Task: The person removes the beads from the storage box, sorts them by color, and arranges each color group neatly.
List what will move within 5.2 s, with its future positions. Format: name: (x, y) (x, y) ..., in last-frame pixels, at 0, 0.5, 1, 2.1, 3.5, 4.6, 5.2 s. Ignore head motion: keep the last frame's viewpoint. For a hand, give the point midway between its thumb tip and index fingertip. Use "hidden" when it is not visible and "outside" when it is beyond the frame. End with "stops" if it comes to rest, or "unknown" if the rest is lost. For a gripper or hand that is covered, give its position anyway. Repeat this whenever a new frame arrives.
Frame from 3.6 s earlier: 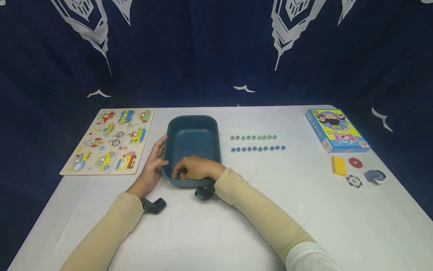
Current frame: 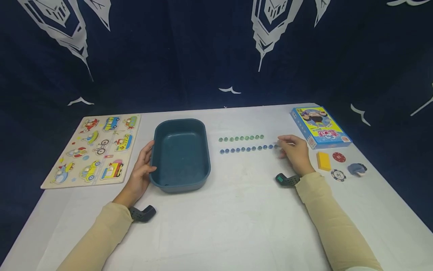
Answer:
blue glass bead: hidden hidden hidden hidden (243, 134) (282, 145) (282, 145)
right hand: (284, 140) (253, 136) (193, 163) (173, 185) (249, 134) (289, 145) (288, 143)

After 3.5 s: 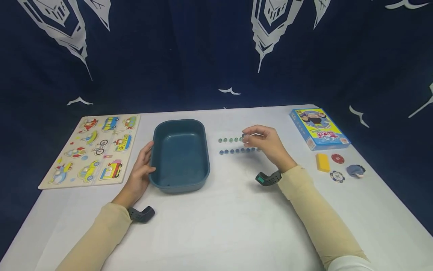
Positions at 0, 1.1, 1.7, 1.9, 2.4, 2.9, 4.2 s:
blue glass bead: (243, 135) (282, 146) (282, 147) (284, 150) (283, 151) (282, 148) hidden
right hand: (249, 136) (288, 146) (287, 144) (290, 139) (289, 148) (287, 148) (278, 138)

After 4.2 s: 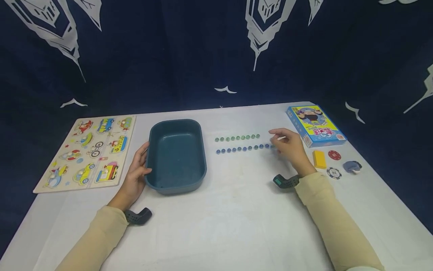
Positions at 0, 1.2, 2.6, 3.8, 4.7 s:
green glass bead: hidden hidden (220, 126) (265, 134) (263, 135)
right hand: (274, 136) (167, 186) (226, 128) (272, 133) (269, 134)

